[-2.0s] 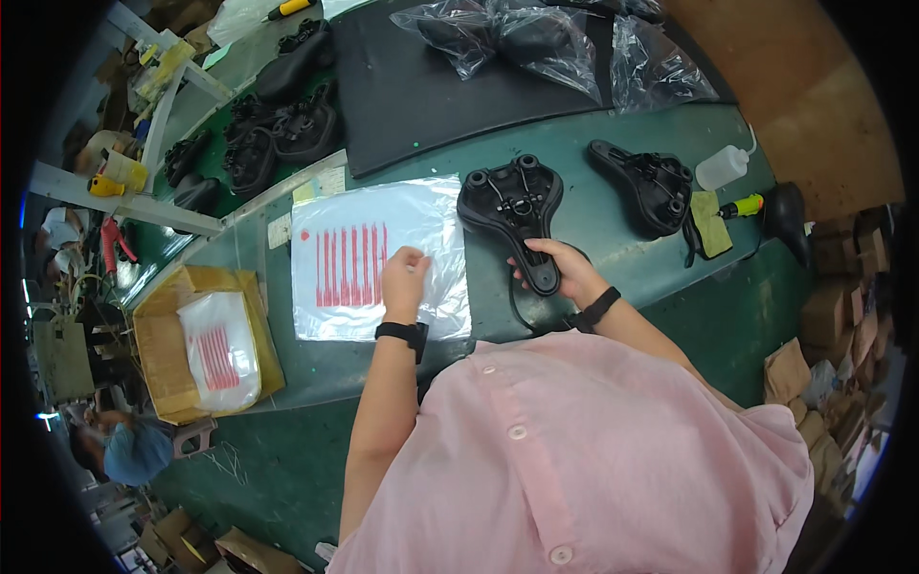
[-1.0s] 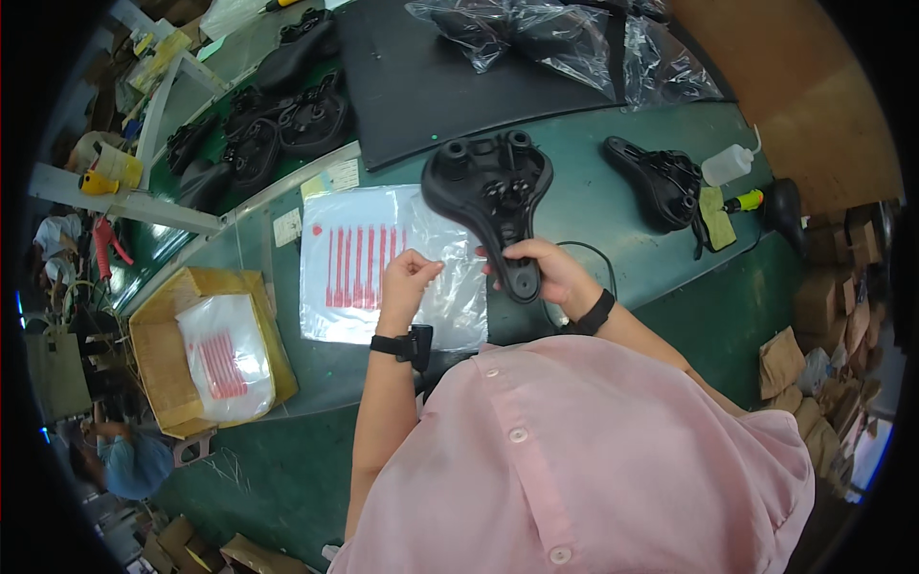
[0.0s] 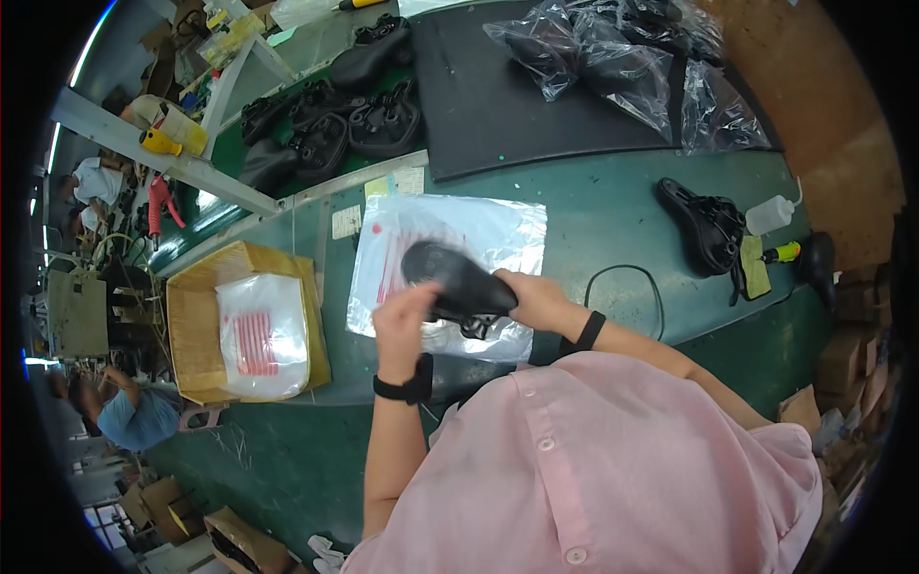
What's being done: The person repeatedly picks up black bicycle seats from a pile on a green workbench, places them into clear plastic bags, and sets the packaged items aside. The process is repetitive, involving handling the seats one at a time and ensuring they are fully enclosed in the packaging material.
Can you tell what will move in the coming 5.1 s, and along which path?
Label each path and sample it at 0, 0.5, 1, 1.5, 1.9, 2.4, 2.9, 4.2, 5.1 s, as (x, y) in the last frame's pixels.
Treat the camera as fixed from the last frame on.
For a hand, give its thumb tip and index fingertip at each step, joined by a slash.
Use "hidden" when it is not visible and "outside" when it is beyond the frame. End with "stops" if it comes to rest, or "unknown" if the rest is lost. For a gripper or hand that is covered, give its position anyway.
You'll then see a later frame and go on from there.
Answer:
black bicycle seat: (457, 284) (524, 185) (626, 74) stops
black bicycle seat: (385, 122) (385, 122) (380, 123) (380, 209) (429, 327) (585, 269) (624, 260) (506, 205) (456, 255)
clear plastic bag with red print: (448, 290) (521, 188) (627, 77) stops
clear plastic bag with red print: hidden (438, 268) (438, 268) (438, 268) (438, 268) (438, 268) (442, 270) (438, 291) (464, 256)
left hand: (425, 299)/(432, 287) (542, 311)/(553, 276) (440, 288)/(446, 284) (376, 260)/(372, 245) (360, 303)/(342, 278) (452, 264)/(443, 247) (514, 280)/(506, 277) (397, 316)/(397, 308) (578, 366)/(584, 354)
right hand: (515, 308)/(499, 281) (556, 208)/(547, 205) (415, 113)/(429, 123) (430, 217)/(429, 199) (563, 318)/(500, 256) (615, 314)/(589, 270) (619, 287)/(606, 284) (530, 262)/(527, 223) (491, 294)/(484, 275)

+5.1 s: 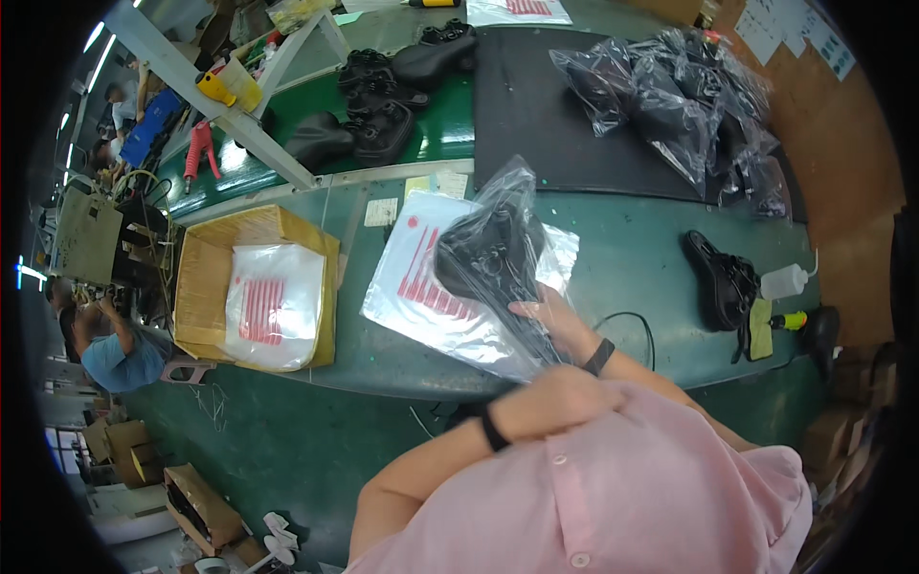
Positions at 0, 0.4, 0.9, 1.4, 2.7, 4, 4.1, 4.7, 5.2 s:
black bicycle seat: (495, 263) (662, 100) hidden hidden hidden hidden hidden hidden hidden
black bicycle seat: (383, 132) (383, 132) (388, 133) (415, 129) (587, 272) (644, 286) (647, 287) (633, 288) (634, 291)
clear plastic bag with red print: (501, 265) (660, 98) hidden hidden hidden hidden hidden hidden hidden
left hand: (590, 390)/(598, 381) (465, 318)/(468, 305) (458, 340)/(463, 333) (429, 299)/(435, 291) (569, 337)/(537, 280) (531, 308)/(525, 304) (528, 304)/(517, 307) (553, 318)/(543, 297) (531, 299)/(517, 298)
right hand: (518, 308)/(513, 289) (684, 115)/(672, 118) (413, 135)/(432, 137) (460, 137)/(468, 121) (589, 318)/(587, 261) (626, 333)/(676, 290) (629, 327)/(670, 291) (627, 322)/(617, 323) (628, 321)/(619, 322)

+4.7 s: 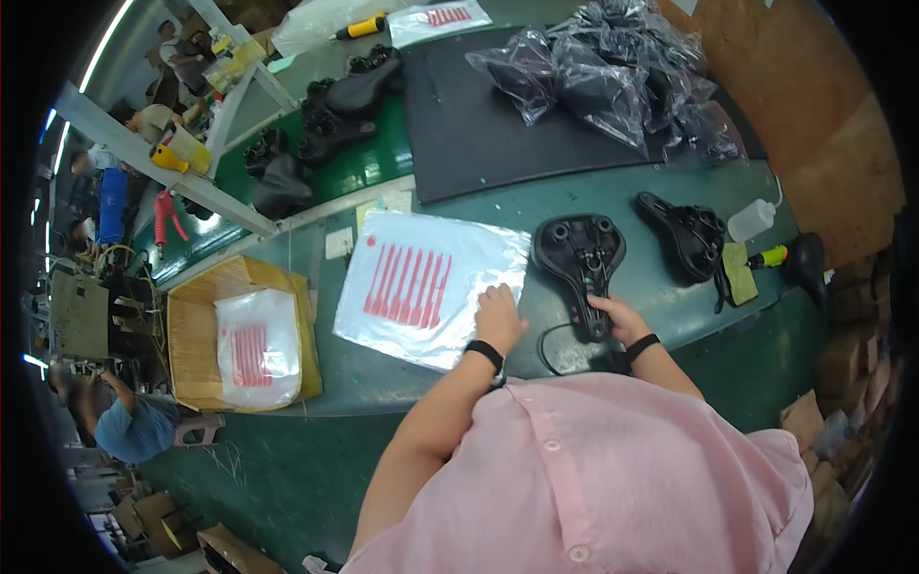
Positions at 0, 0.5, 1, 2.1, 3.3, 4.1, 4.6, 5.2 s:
black bicycle seat: (580, 261) (578, 260) (577, 260) (417, 318) hidden hidden hidden hidden
stack of clear plastic bags with red print: (428, 290) (428, 290) (428, 290) (428, 290) (423, 305) (425, 324) (394, 333) (423, 327)
clear plastic bag with red print: (431, 290) (426, 288) (435, 301) (418, 319) hidden hidden hidden hidden
left hand: (516, 310)/(501, 292) (491, 296)/(477, 299) (450, 296)/(441, 305) (364, 296)/(375, 291) (499, 287)/(506, 261) (501, 287)/(492, 284) (486, 288)/(481, 294) (440, 265)/(430, 262)
right hand: (589, 296)/(581, 299) (592, 295)/(584, 298) (595, 310)/(585, 299) (470, 351)/(465, 319) (614, 131)/(606, 131) (487, 268)/(476, 278) (457, 271)/(456, 285) (450, 285)/(443, 295)

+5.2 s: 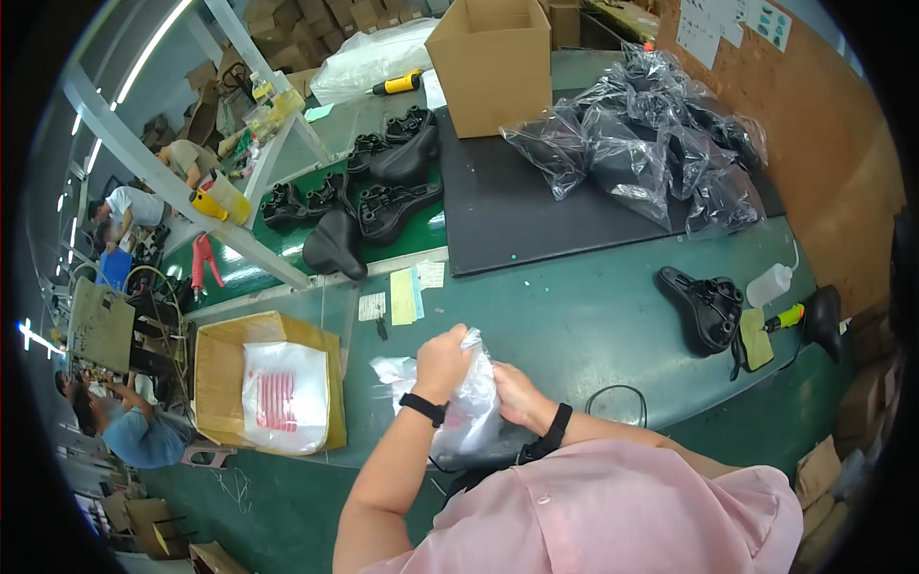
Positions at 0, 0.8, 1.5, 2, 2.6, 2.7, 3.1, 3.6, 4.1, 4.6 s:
black bicycle seat: (392, 208) (382, 214) (436, 258) (528, 380) (575, 327) (574, 324) (563, 319) (589, 322) (554, 322) (460, 362)
stack of clear plastic bags with red print: (452, 397) (418, 375) stops
clear plastic bag with red print: hidden hidden (414, 373) (414, 373) (414, 373) (414, 373) (418, 369) (424, 372) (425, 374) (430, 383)
left hand: (472, 341)/(462, 337) (445, 372)/(426, 342) (426, 340)/(380, 295) (486, 359)/(475, 313) (490, 356)/(463, 334) (501, 349)/(471, 325) (496, 359)/(489, 349) (466, 372)/(462, 374) (463, 376)/(462, 377) (404, 375)/(409, 378)
right hand: (480, 360)/(473, 369) (430, 215)/(428, 189) (503, 281)/(473, 316) (584, 415)/(570, 428) (611, 383)/(604, 380) (608, 379)/(598, 386) (596, 391)/(581, 397) (617, 373)/(637, 336) (563, 361)/(562, 348) (513, 386)/(502, 357)

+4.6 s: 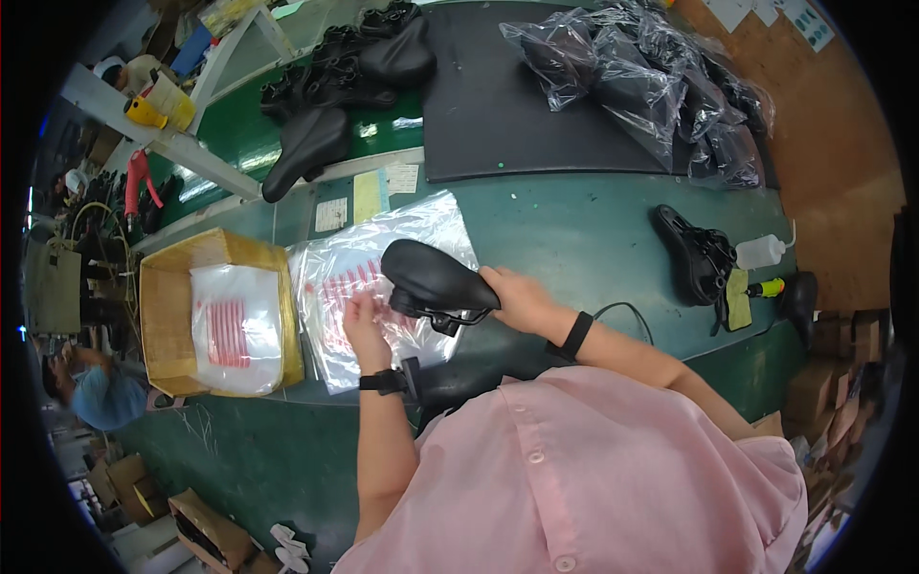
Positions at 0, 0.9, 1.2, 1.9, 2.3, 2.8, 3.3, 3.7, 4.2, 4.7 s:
black bicycle seat: (435, 283) (455, 257) (507, 205) hidden hidden hidden hidden hidden hidden hidden
black bicycle seat: (309, 145) (309, 145) (309, 145) (307, 144) (353, 238) (581, 237) (562, 260) (560, 243) (412, 240) (444, 238)
clear plastic bag with red print: (395, 304) (455, 245) (506, 203) hidden hidden hidden hidden hidden hidden hidden
clear plastic bag with red print: hidden (385, 292) (385, 292) (385, 292) (385, 292) (385, 292) (384, 295) (395, 306) (387, 317) (414, 319)
left hand: (367, 295)/(373, 298) (493, 367)/(503, 355) (534, 309)/(541, 281) (419, 324)/(399, 303) (385, 285)/(312, 240) (468, 265)/(439, 245) (442, 269)/(431, 277) (418, 291)/(413, 296) (402, 301)/(401, 304) (383, 305)/(387, 315)
right hand: (492, 313)/(482, 279) (486, 300)/(491, 280) (540, 232)/(539, 227) (294, 160)/(279, 175) (386, 270)/(394, 293) (604, 299)/(627, 254) (574, 300)/(582, 287) (570, 288)/(556, 280) (442, 280)/(433, 263) (493, 290)/(483, 252)

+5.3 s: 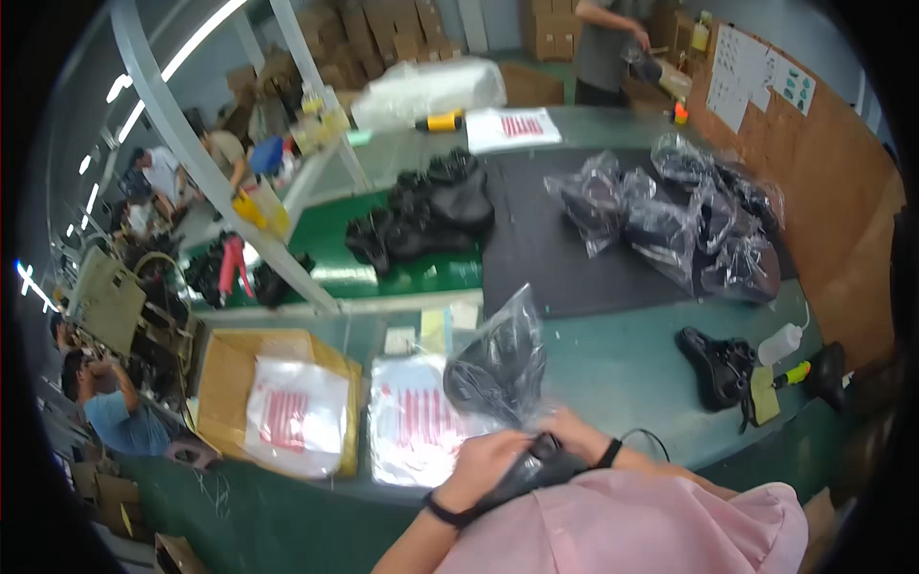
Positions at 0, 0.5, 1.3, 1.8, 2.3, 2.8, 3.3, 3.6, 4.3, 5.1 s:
black bicycle seat: (498, 376) (671, 197) hidden hidden hidden hidden hidden hidden hidden hidden
black bicycle seat: (464, 202) (464, 202) (482, 223) (621, 344) (644, 382) (649, 368) (655, 378) (615, 371) (547, 347) (506, 405)
clear plastic bag with red print: (500, 370) (659, 194) hidden hidden hidden hidden hidden hidden hidden hidden
clear plastic bag with red print: (431, 418) (431, 418) (431, 418) (431, 418) (451, 411) (461, 417) (452, 420) (455, 420) (467, 428) (501, 397)
left hand: (524, 443)/(529, 431) (481, 440)/(478, 425) (470, 441)/(472, 439) (497, 430)/(490, 412) (508, 408)/(501, 405) (488, 428)/(488, 432) (476, 428)/(479, 430) (513, 416)/(510, 416) (437, 424)/(444, 425) (499, 457)/(511, 446)
right hand: (531, 427)/(519, 409) (656, 217)/(644, 216) (504, 215)/(515, 211) (673, 356)/(654, 332) (600, 389)/(588, 397) (614, 359)/(606, 365) (630, 404)/(626, 400) (597, 425)/(591, 413) (565, 405)/(561, 372) (547, 443)/(532, 431)

